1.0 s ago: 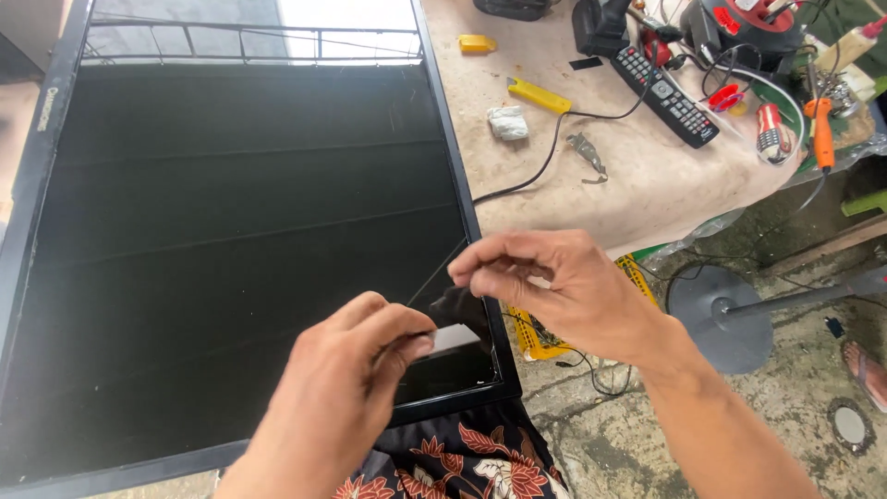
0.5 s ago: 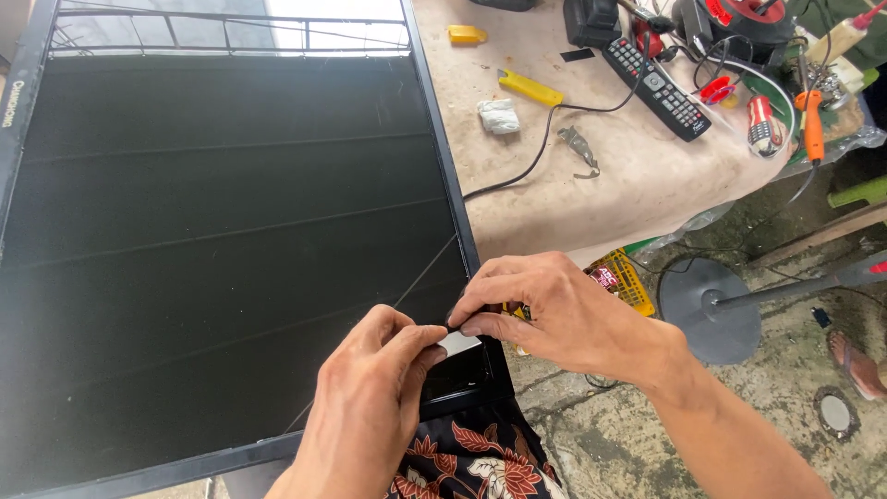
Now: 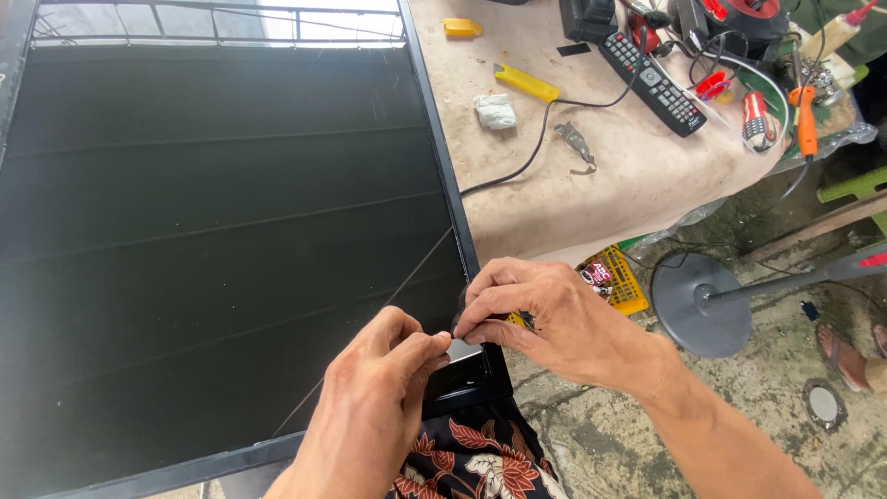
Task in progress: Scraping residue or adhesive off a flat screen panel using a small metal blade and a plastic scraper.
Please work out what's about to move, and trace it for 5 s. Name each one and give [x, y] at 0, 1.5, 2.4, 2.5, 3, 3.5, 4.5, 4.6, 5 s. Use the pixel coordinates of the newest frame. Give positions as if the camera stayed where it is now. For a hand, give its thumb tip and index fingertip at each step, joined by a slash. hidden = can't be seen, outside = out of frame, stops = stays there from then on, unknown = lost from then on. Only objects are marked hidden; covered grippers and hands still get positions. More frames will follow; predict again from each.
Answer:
small metal blade: [460, 351] [471, 370] [452, 362] [448, 360] [431, 325] [430, 291] [445, 250] [449, 245] [463, 274]
left hand: [436, 352]/[446, 343] [448, 383]/[464, 370] [425, 371]/[440, 360] [423, 370]/[439, 356] [408, 339]/[423, 324] [409, 294]/[419, 293] [394, 257]/[449, 228] [395, 263]/[451, 235] [409, 296]/[460, 267]
right hand: [467, 328]/[456, 334] [492, 378]/[488, 364] [486, 371]/[496, 377] [470, 370]/[481, 380] [499, 428]/[497, 315] [557, 437]/[524, 443] [538, 394]/[517, 401] stops

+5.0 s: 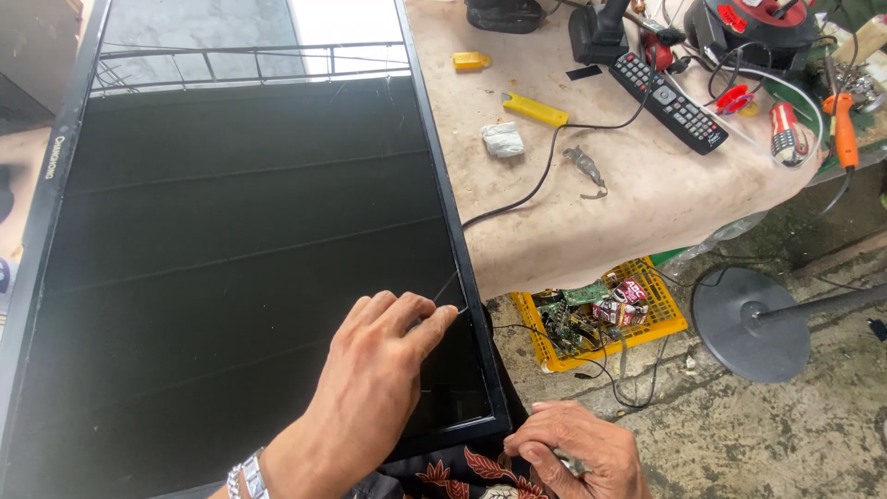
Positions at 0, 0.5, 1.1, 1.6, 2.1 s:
small metal blade: [456, 315] [445, 381] [442, 304] [438, 314] [440, 306]
left hand: [404, 336]/[452, 308] [382, 406]/[437, 375] [423, 309]/[441, 298] [420, 327]/[447, 306] [417, 320]/[449, 297]
right hand: [531, 438]/[511, 447] [543, 404]/[520, 385] [553, 396]/[532, 396] [547, 395]/[532, 394] [540, 402]/[530, 402]

